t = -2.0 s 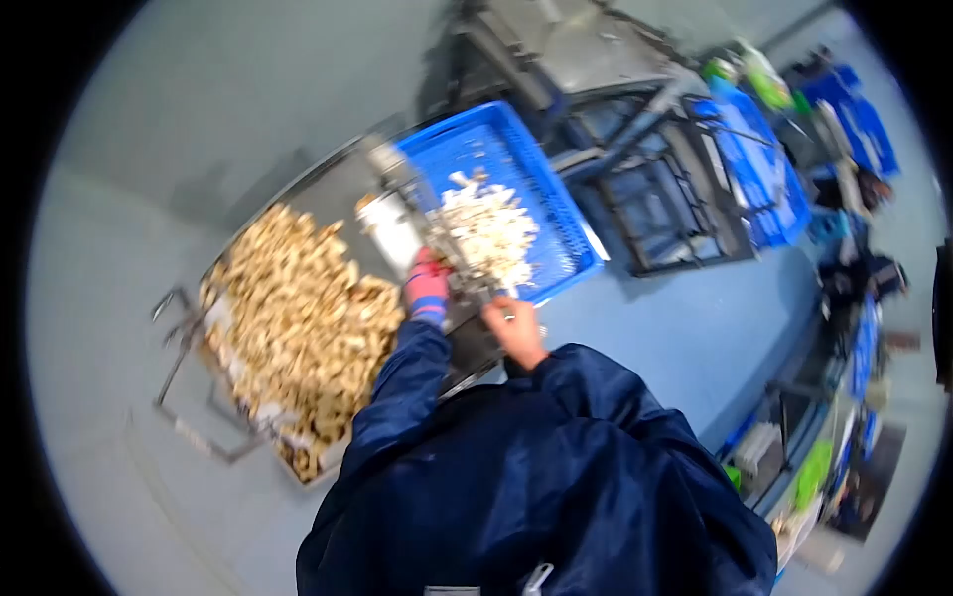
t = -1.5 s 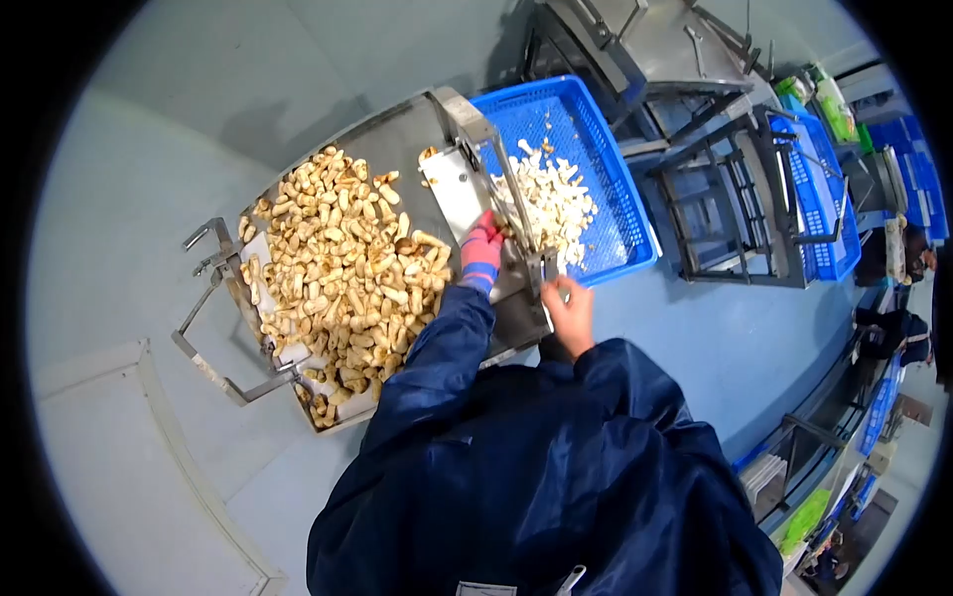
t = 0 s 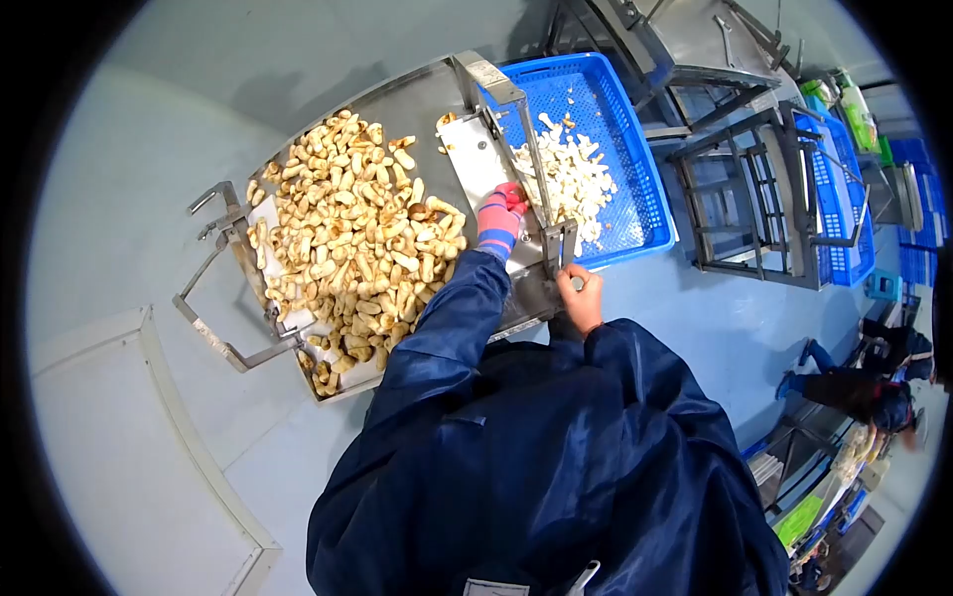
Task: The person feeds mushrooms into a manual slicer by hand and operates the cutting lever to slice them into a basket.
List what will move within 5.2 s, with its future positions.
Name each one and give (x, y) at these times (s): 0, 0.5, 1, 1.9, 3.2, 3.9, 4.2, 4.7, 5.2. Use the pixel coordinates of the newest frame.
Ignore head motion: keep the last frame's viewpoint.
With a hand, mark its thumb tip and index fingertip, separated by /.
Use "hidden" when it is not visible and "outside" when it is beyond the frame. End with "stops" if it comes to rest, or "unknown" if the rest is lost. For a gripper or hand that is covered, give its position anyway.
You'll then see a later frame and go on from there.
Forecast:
metal slicer lever with blade: (541, 182) (540, 181) (535, 182) (541, 177) (545, 181) (520, 166) stops
pile of white mushroom slices: (569, 179) (569, 179) (569, 179) (569, 179) (569, 179) (569, 179) (558, 174) (555, 140) (589, 156)
left hand: (520, 205)/(514, 186) (519, 205)/(512, 185) (471, 201)/(470, 189) (519, 201)/(507, 183) (525, 180)/(518, 175) (492, 167)/(484, 146) (491, 166)/(481, 146) (488, 165)/(480, 143) (483, 161)/(481, 157)
right hand: (559, 272)/(563, 279) (559, 270)/(563, 278) (561, 270)/(564, 278) (560, 265)/(565, 274) (560, 270)/(563, 278) (595, 224)/(582, 212) (546, 224)/(531, 209) (548, 160)/(539, 144) (618, 219)/(619, 206)

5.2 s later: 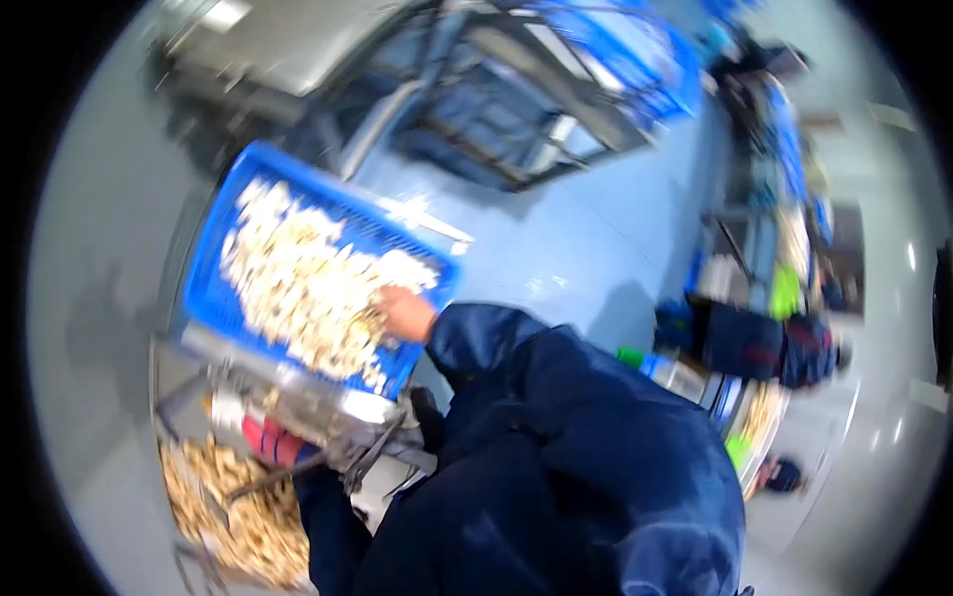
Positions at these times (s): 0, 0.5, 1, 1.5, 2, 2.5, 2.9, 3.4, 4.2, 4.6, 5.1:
pile of white mushroom slices: (316, 286) (340, 301) stops
left hand: (258, 410)/(254, 403) (298, 396)/(294, 388) (297, 422)/(291, 411) (389, 513)/(389, 500) (613, 523)/(621, 513) (672, 517)/(680, 504) (708, 519)/(716, 497) (698, 552)/(706, 529) (688, 555)/(711, 543) (683, 588)/(706, 576) (696, 567)/(713, 555)
right hand: (390, 325)/(379, 309) (565, 413)/(563, 414) (531, 445)/(530, 443) (554, 474)/(551, 470) (563, 479)/(558, 475) (653, 517)/(649, 506) (670, 572)/(680, 556) (633, 580)/(637, 573) (620, 577)/(624, 572) (639, 583)/(637, 573) (634, 585)/(633, 576)

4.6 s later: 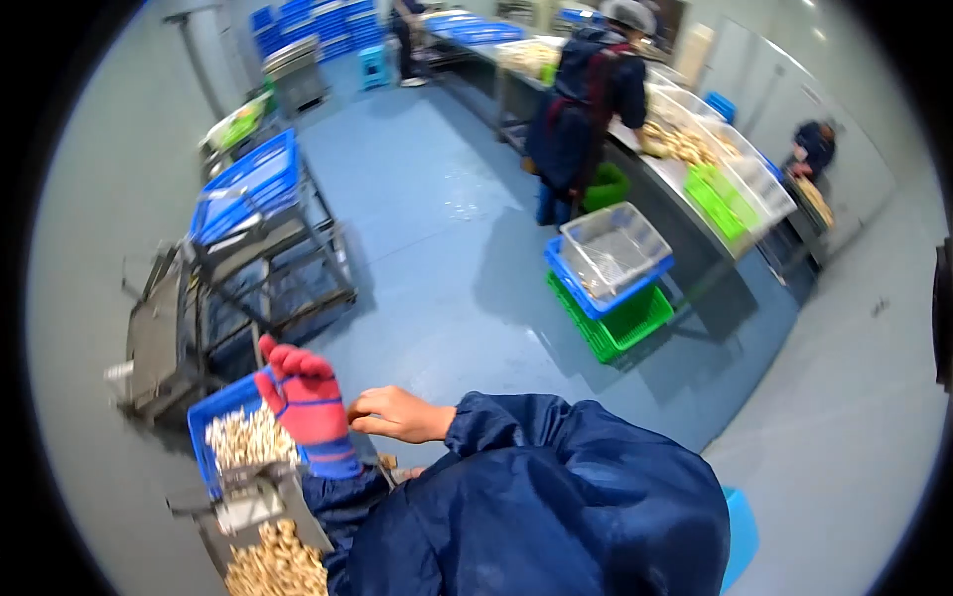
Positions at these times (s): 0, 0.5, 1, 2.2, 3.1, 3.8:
left hand: (261, 378)/(263, 340) (306, 344)/(314, 310) (340, 327)/(341, 300) (399, 430)/(388, 410) (402, 407)/(397, 389) (365, 304)/(372, 289)
right hand: (359, 434)/(359, 424) (381, 444)/(386, 435) (389, 431)/(398, 418) (358, 479)/(372, 469) (368, 447)/(382, 431) (392, 398)/(406, 397)

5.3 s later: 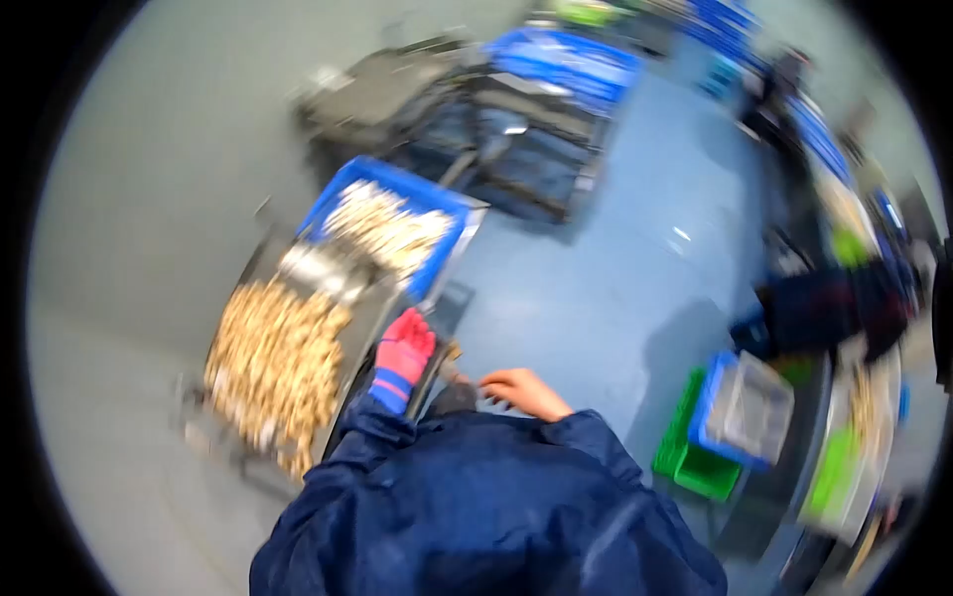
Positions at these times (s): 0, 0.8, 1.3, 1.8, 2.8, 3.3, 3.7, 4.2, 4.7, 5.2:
metal slicer lever with blade: (345, 265) (345, 265) (328, 257) (352, 249) (359, 238) (367, 233) (368, 234) (365, 236) (352, 258) (325, 276)
beige mushroom: hidden hidden hidden (275, 246) (331, 253) (333, 253) (334, 253) (339, 253) (323, 238) hidden
left hand: (401, 321)/(410, 311) (340, 285)/(335, 282) (331, 263)/(326, 264) (283, 244)/(279, 248) (330, 256)/(326, 255) (335, 260)/(327, 256) (336, 261)/(330, 254) (340, 259)/(336, 255) (326, 240)/(326, 239) (326, 299)/(316, 293)
right hand: (490, 383)/(483, 384) (366, 234)/(368, 222) (333, 236)/(338, 233) (345, 252)/(347, 252) (339, 245)/(349, 249) (345, 244)/(351, 249) (349, 248)/(356, 252) (350, 247)/(357, 251) (351, 248)/(357, 251) (357, 256)/(362, 260)

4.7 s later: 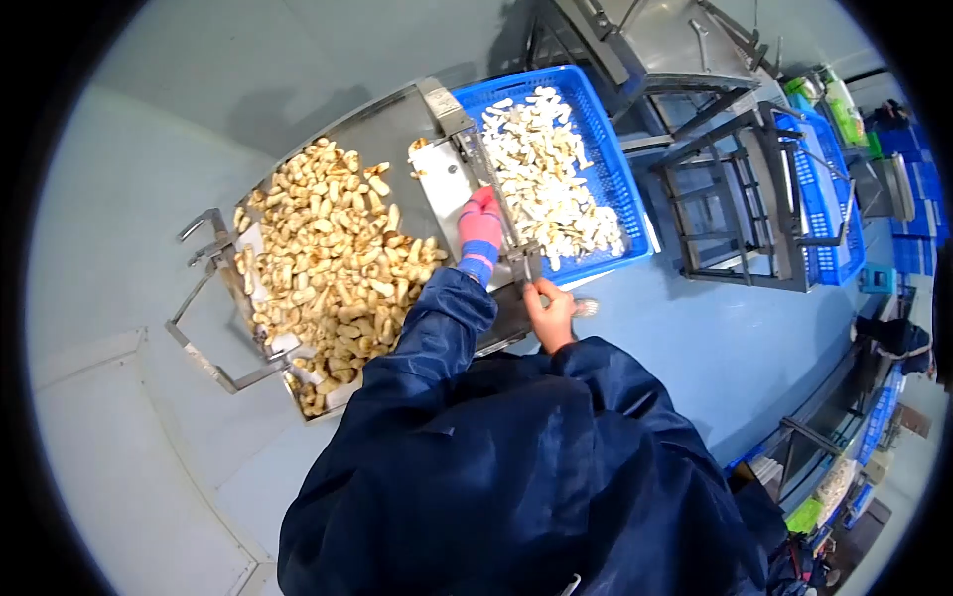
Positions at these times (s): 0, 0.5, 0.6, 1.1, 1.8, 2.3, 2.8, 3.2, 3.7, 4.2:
metal slicer lever with blade: (496, 195) (478, 201) (482, 190) (482, 189) (482, 190) (480, 186) (480, 195) (506, 188) (519, 190) (515, 185)
beige mushroom: hidden (437, 250) (444, 238) (458, 220) (462, 211) (456, 210) (478, 211) (485, 218) stops
left hand: (493, 201)/(492, 192) (440, 265)/(430, 240) (449, 251)/(444, 227) (462, 224)/(461, 215) (471, 222)/(467, 203) (461, 205)/(463, 199) (480, 223)/(475, 207) (486, 226)/(477, 212) stops
right hand: (528, 285)/(531, 292) (526, 295)/(526, 297) (538, 300)/(539, 304) (536, 302)/(538, 304) (534, 301)/(536, 303) (523, 294)/(526, 296) (526, 295)/(527, 292) (522, 276)/(528, 284) (528, 289)/(532, 298) (525, 280)/(530, 290)

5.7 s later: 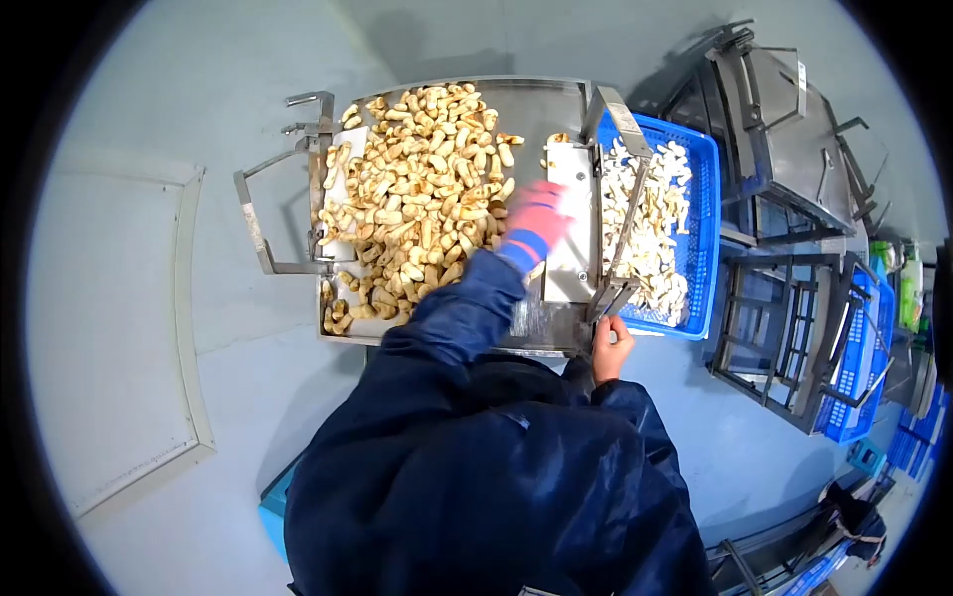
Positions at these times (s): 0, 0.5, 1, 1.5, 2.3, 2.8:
beige mushroom: hidden (578, 217) (592, 230) (596, 231) (591, 229) hidden
left hand: (564, 217)/(558, 191) (575, 220)/(574, 212) (588, 235)/(590, 223) (587, 237)/(591, 224) (587, 236)/(589, 228) (528, 235)/(527, 214)

